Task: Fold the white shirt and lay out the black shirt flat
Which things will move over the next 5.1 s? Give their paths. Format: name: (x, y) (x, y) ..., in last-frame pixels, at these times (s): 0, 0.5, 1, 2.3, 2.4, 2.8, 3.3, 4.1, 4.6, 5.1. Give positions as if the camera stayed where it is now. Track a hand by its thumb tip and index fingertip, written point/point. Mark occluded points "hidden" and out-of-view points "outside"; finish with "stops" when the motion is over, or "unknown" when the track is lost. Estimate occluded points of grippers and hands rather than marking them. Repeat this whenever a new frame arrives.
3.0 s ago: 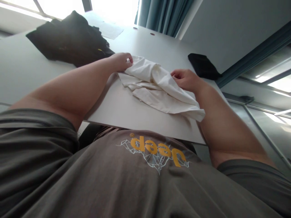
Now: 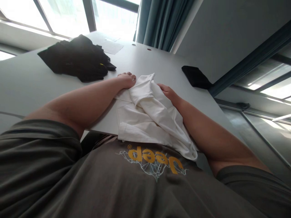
left hand: (136, 81)/(135, 79) (140, 82)/(142, 81) unknown
right hand: (152, 89)/(149, 88) (157, 88)/(148, 83) (157, 85)/(157, 87) (168, 91)/(169, 92) stops

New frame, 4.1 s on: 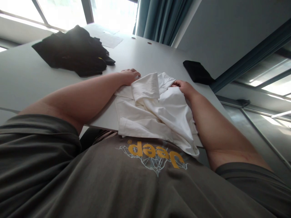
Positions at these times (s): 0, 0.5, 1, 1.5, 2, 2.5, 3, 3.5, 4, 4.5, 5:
white shirt: (157, 111) (157, 111) (157, 111) (157, 111) (157, 110) (157, 111) (157, 111) (157, 112) (160, 112) (165, 112) (166, 113)
left hand: (139, 85)/(142, 76) (140, 80)/(141, 76) (141, 82)/(141, 76) (141, 83)/(141, 76) (139, 85)/(142, 76) (140, 84)/(143, 76) (140, 81)/(141, 77) (146, 83)/(141, 77) (140, 80)/(141, 77) (139, 81)/(141, 77) (143, 77)/(142, 77)
right hand: (168, 87)/(170, 88) (170, 88)/(170, 87) (169, 87)/(170, 87) (168, 87)/(170, 88) (168, 88)/(170, 88) (170, 86)/(170, 82) (173, 85)/(174, 84) (162, 92)/(161, 86) (183, 86)/(186, 89) unknown

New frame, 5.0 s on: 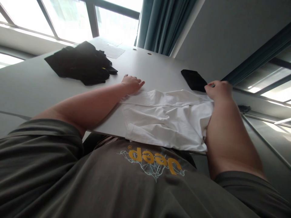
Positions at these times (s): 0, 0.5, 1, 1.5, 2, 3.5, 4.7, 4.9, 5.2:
left hand: (143, 84)/(142, 85) (144, 90)/(146, 88) stops
right hand: (204, 87)/(206, 87) (170, 97)/(169, 92) stops

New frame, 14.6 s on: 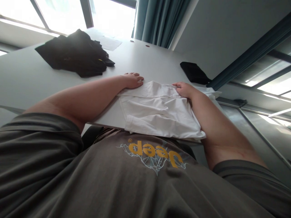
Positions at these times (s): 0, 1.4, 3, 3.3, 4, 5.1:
white shirt: (161, 110) (163, 111) (159, 104) stops
left hand: (143, 84)/(146, 79) (159, 104)/(165, 94) (141, 85)/(143, 82) (139, 78)/(139, 77) (141, 82)/(138, 82) (140, 81)/(138, 81)
right hand: (176, 91)/(170, 87) (182, 88)/(180, 86) (173, 91)/(169, 87) (178, 92)/(174, 88) stops

